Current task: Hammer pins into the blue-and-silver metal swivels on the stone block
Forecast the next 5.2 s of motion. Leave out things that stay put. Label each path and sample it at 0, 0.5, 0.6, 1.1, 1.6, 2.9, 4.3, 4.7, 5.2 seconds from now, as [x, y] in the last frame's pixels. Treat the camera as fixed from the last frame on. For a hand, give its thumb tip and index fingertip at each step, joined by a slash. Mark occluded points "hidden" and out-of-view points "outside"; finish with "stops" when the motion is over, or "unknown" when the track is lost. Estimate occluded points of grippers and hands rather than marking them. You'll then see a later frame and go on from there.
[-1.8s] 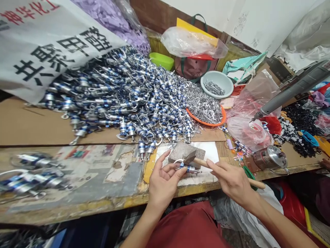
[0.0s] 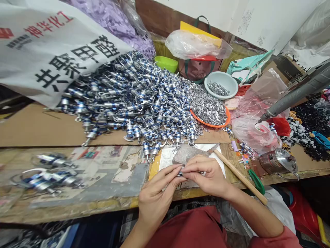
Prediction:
blue-and-silver metal swivel: [182, 173] [182, 175] [182, 176] [186, 177] [190, 169] [188, 169] [98, 165] [101, 164] hidden
left hand: [179, 176]/[183, 168] [177, 176]/[179, 176] [177, 177]/[180, 178] [186, 185]/[183, 166] [192, 172]/[180, 156] [191, 171]/[179, 154] [113, 165]/[105, 157] [117, 165]/[113, 153] [119, 164]/[117, 157]
right hand: [184, 175]/[178, 178] [191, 187]/[182, 186] [191, 187]/[183, 185] [193, 184]/[188, 181] [205, 135]/[201, 130] [206, 167]/[197, 163] [217, 151]/[213, 144] [139, 63]/[125, 36] [159, 113]/[151, 97]

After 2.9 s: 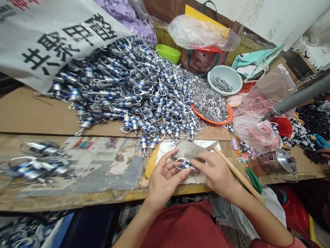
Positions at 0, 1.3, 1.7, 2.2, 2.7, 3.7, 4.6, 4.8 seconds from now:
blue-and-silver metal swivel: [187, 165] [95, 156] [99, 155] hidden hidden [97, 156] stops
left hand: [190, 168]/[178, 150] [108, 157]/[100, 148] [113, 157]/[110, 145] [115, 156]/[113, 149] [135, 75]/[111, 44] [141, 143]/[140, 140] [144, 126]/[141, 116] [155, 129]/[156, 128]
right hand: [206, 165]/[196, 160] [217, 149]/[213, 142] [140, 48]/[124, 15] [159, 105]/[151, 88] [207, 136]/[204, 130] [197, 130]/[196, 129] [167, 79]/[161, 49] [145, 95]/[133, 73]

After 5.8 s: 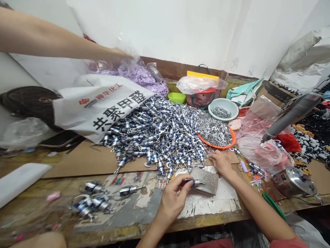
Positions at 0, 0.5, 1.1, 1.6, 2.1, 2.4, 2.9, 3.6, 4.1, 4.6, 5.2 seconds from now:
blue-and-silver metal swivel: [194, 183] [197, 183] [192, 188] [199, 193] [195, 194] [195, 198] [197, 194] [203, 194] stops
left hand: [191, 182]/[194, 180] [193, 186]/[196, 185] [190, 192]/[188, 178] [191, 193]/[194, 190] [190, 190]/[192, 193] [192, 192]/[194, 192] [198, 198]/[195, 186] [201, 194]/[190, 191] [200, 194]/[189, 191] stops
right hand: [211, 157]/[209, 158] [215, 160]/[209, 160] [195, 189]/[194, 189] [199, 201]/[196, 193] [207, 205]/[195, 200] [203, 200]/[195, 198] [204, 196]/[199, 193] [214, 155]/[211, 155] [208, 156]/[202, 155] [208, 184]/[205, 187] [207, 186]/[205, 188]

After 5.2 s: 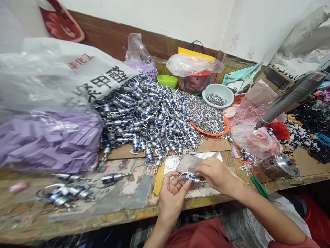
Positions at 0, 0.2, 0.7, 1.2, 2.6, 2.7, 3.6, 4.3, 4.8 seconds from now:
blue-and-silver metal swivel: [192, 178] [191, 178] [190, 180] [191, 179] [192, 179] [192, 179] [173, 183] [176, 184] [175, 186]
left hand: [190, 180]/[178, 175] [190, 180]/[178, 175] [189, 180]/[178, 175] [190, 180]/[178, 175] [191, 180]/[178, 175] [191, 180]/[178, 175] [171, 186]/[172, 182] [170, 191]/[174, 184] [168, 191]/[174, 186]
right hand: [198, 172]/[195, 174] [194, 173]/[192, 176] [192, 173]/[183, 175] [192, 171]/[189, 175] [225, 171]/[222, 162] [224, 175]/[216, 163] [222, 162]/[219, 155] [182, 185]/[179, 181] [179, 189]/[178, 182]

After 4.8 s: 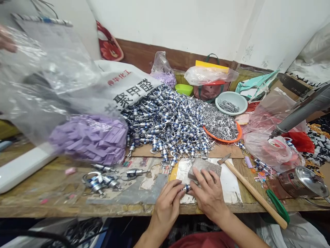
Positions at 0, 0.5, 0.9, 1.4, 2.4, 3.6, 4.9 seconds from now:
blue-and-silver metal swivel: [187, 188] [189, 194] [193, 191] [192, 191] [200, 187] [200, 190] [169, 196]
left hand: [181, 192]/[186, 188] [183, 192]/[185, 189] [187, 190]/[187, 185] [187, 189]/[187, 185] [193, 190]/[189, 172] [196, 189]/[196, 187] [175, 204]/[172, 182]
right hand: [191, 191]/[190, 184] [225, 135]/[225, 133] [225, 132]/[224, 130] [226, 121]/[226, 122] [211, 153]/[210, 155] [211, 200]/[201, 197] [178, 196]/[173, 194]

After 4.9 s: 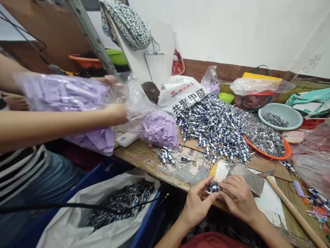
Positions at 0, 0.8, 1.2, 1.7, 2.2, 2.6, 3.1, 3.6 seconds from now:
blue-and-silver metal swivel: [213, 187] [217, 190] [243, 195] [243, 191] [244, 188] stops
left hand: [219, 196]/[214, 177] [220, 189]/[211, 171] [244, 192]/[231, 174] [244, 188]/[229, 170] [245, 188]/[228, 168] [243, 188]/[225, 169] stops
right hand: [221, 191]/[217, 187] [264, 162]/[261, 160] [262, 162]/[256, 158] [260, 160]/[254, 157] [253, 186]/[249, 187] [258, 186]/[252, 187] [250, 184]/[244, 185] [250, 184]/[244, 184]

